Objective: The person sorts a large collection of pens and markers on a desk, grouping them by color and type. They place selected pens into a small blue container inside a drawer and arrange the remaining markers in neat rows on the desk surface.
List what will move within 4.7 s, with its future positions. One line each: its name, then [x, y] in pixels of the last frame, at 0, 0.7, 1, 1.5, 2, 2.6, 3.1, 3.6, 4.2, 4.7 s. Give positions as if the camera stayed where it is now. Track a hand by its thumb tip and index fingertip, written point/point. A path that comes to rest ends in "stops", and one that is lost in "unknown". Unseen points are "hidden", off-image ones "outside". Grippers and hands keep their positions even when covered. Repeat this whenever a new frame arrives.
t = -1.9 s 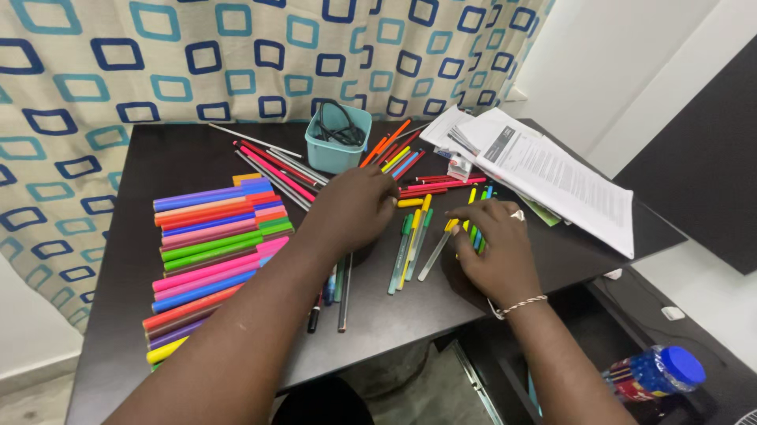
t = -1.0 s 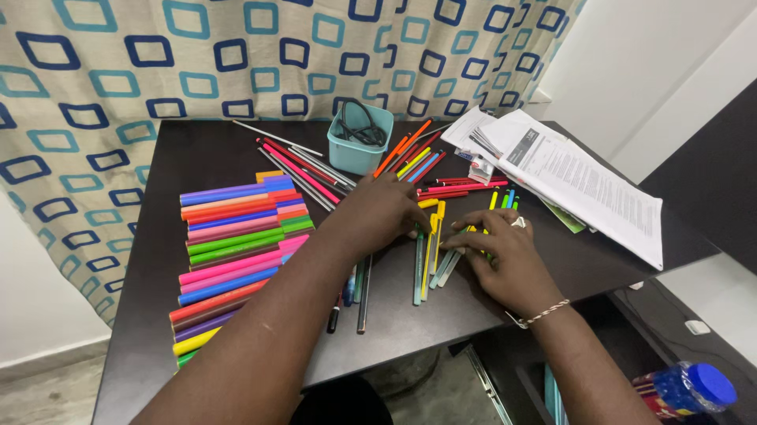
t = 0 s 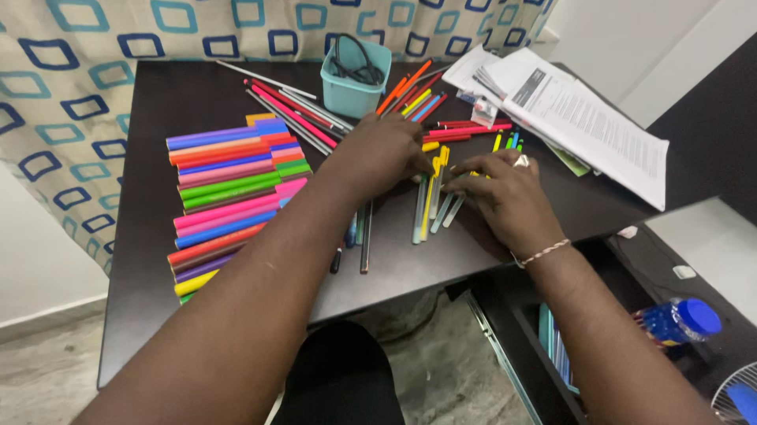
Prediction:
green-capped pen: [420, 209] [467, 133] [475, 116] [478, 123] [451, 87] [573, 194] [631, 316] [581, 340] [581, 332] [580, 331]
green-capped pen: [455, 207] [474, 163] [475, 142] [503, 164] [632, 278] [608, 319] hidden hidden hidden hidden
left hand: [413, 176]/[426, 174] [424, 128]/[423, 121] [429, 131]/[424, 121] [432, 136]/[428, 125] [409, 68]/[402, 60] [568, 155]/[560, 131] [649, 291]/[644, 267] [585, 316]/[574, 299] [586, 313]/[580, 311] [581, 322]/[577, 320]
right hand: [466, 194]/[449, 187] [488, 166]/[488, 155] [490, 166]/[489, 149] [514, 176]/[502, 160] [627, 296]/[628, 279] [605, 347]/[599, 324] [592, 353]/[587, 336] [598, 346]/[590, 324] [599, 355]/[590, 322] [595, 354]/[589, 315]

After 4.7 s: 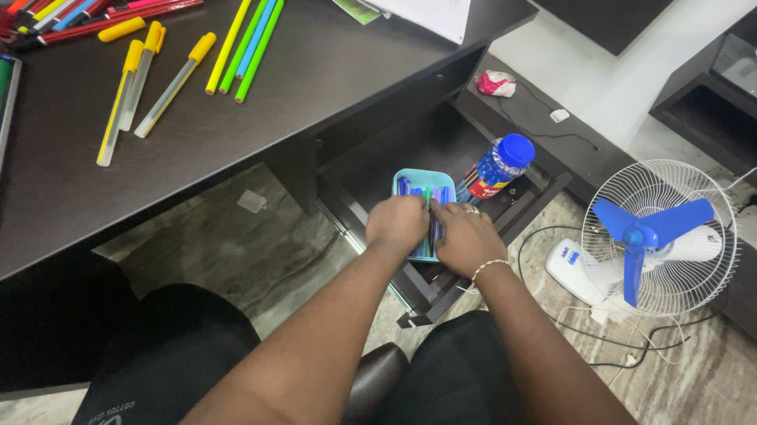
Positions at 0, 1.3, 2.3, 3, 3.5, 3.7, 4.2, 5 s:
green-capped pen: [427, 221] [421, 199] hidden hidden hidden hidden hidden hidden
silver striped pencil: [8, 112] [8, 112] [8, 112] [8, 112] [8, 112] [8, 112] [8, 112] [62, 190]
left hand: [425, 211]/[424, 210] [421, 226]/[419, 219] [46, 161]/[55, 106] outside outside outside outside outside
right hand: [441, 240]/[433, 202] [447, 228]/[435, 215] [372, 171]/[362, 151] [101, 68]/[155, 91] [64, 94]/[127, 104] [84, 88]/[128, 98] outside/[5, 93] [4, 108]/[56, 100]

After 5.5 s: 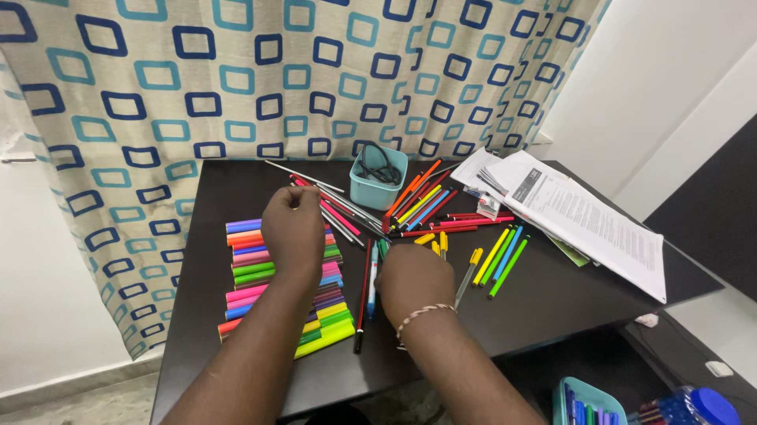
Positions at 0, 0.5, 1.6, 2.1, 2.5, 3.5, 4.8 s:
green-capped pen: [384, 251] [453, 256] [591, 414] hidden hidden hidden hidden
silver striped pencil: [404, 313] [398, 291] stops
left hand: [310, 189]/[315, 196] [332, 196]/[332, 196] [354, 213]/[353, 214] [343, 209]/[347, 205] [344, 197]/[338, 188] [379, 220]/[393, 214] [365, 213]/[365, 203]
right hand: [389, 275]/[396, 277] [449, 246]/[457, 245] outside [597, 327]/[610, 343] [458, 224]/[468, 217] [434, 236]/[438, 230] [451, 232]/[452, 234]

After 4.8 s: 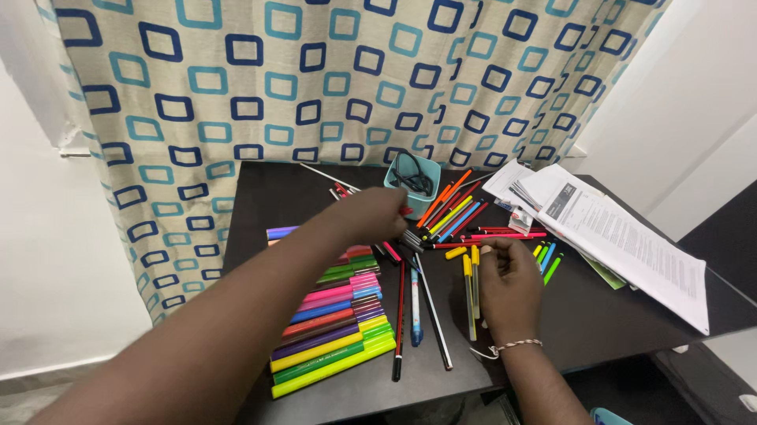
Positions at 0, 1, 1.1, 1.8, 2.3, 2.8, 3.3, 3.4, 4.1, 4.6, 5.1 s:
light blue marker: hidden hidden hidden [432, 181] [432, 181] [432, 181] [428, 178] [434, 176] [364, 160] [317, 195] [297, 194]
light blue tub holding a black cable: [413, 187] [412, 179] [414, 179] [398, 173] [399, 168] [408, 169] [394, 170] stops
left hand: [399, 224]/[398, 212] [444, 205]/[429, 217] [446, 209]/[427, 221] [408, 199]/[399, 199] [406, 174]/[399, 175] [387, 158]/[382, 157] [324, 144]/[338, 147] [306, 133]/[319, 133] [319, 151]/[325, 155] [306, 213]/[302, 207] [279, 207]/[275, 201]
right hand: [485, 247]/[486, 249] [509, 249]/[509, 247] [505, 247]/[507, 244] [453, 263]/[450, 258] [469, 251]/[465, 247] [435, 197]/[441, 183] [436, 197]/[442, 190] [442, 191]/[449, 185] [415, 189]/[419, 179] [359, 207]/[358, 204] [353, 216]/[350, 205]

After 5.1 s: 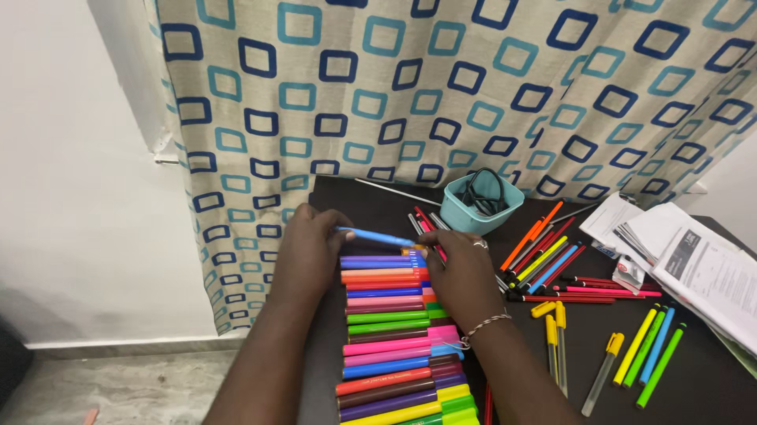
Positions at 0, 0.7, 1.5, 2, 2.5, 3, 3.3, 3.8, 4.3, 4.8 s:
light blue marker: [376, 237] [386, 248] [367, 251] [378, 252] [383, 253] [384, 257] [373, 255] [372, 256] [373, 258] [379, 255]
left hand: [349, 233]/[344, 225] [358, 250]/[354, 240] [330, 247]/[325, 241] [348, 250]/[340, 244] [353, 251]/[347, 246] [357, 256]/[354, 251] [334, 249]/[342, 245] [328, 260]/[334, 251] [330, 261]/[338, 252] [346, 249]/[323, 237]
right hand: [427, 252]/[425, 239] [418, 252]/[414, 241] [421, 253]/[421, 246] [424, 252]/[425, 245] [416, 252]/[424, 244] [413, 250]/[422, 245] [413, 249]/[417, 246] [411, 249]/[417, 241] [416, 251]/[422, 242] [421, 248]/[423, 240]

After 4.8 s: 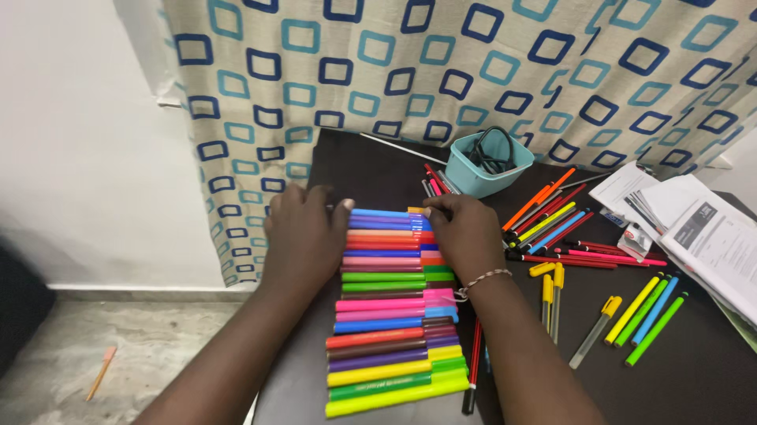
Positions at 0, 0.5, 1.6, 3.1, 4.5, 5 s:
stack of printed papers: [712, 246] [712, 246] [712, 246] [712, 246] outside outside
yellow pen with yellow cap: [546, 313] [546, 313] [546, 313] [536, 332] [535, 347] [535, 347]
left hand: [351, 207]/[328, 195] [326, 197]/[315, 200] [349, 196]/[346, 197] [471, 235]/[476, 223] [472, 260]/[486, 252] [479, 230]/[485, 217]
right hand: [428, 211]/[430, 203] [394, 226]/[417, 203] [416, 218]/[428, 200] [574, 296]/[575, 288] [664, 245]/[683, 219] [475, 269]/[489, 267]

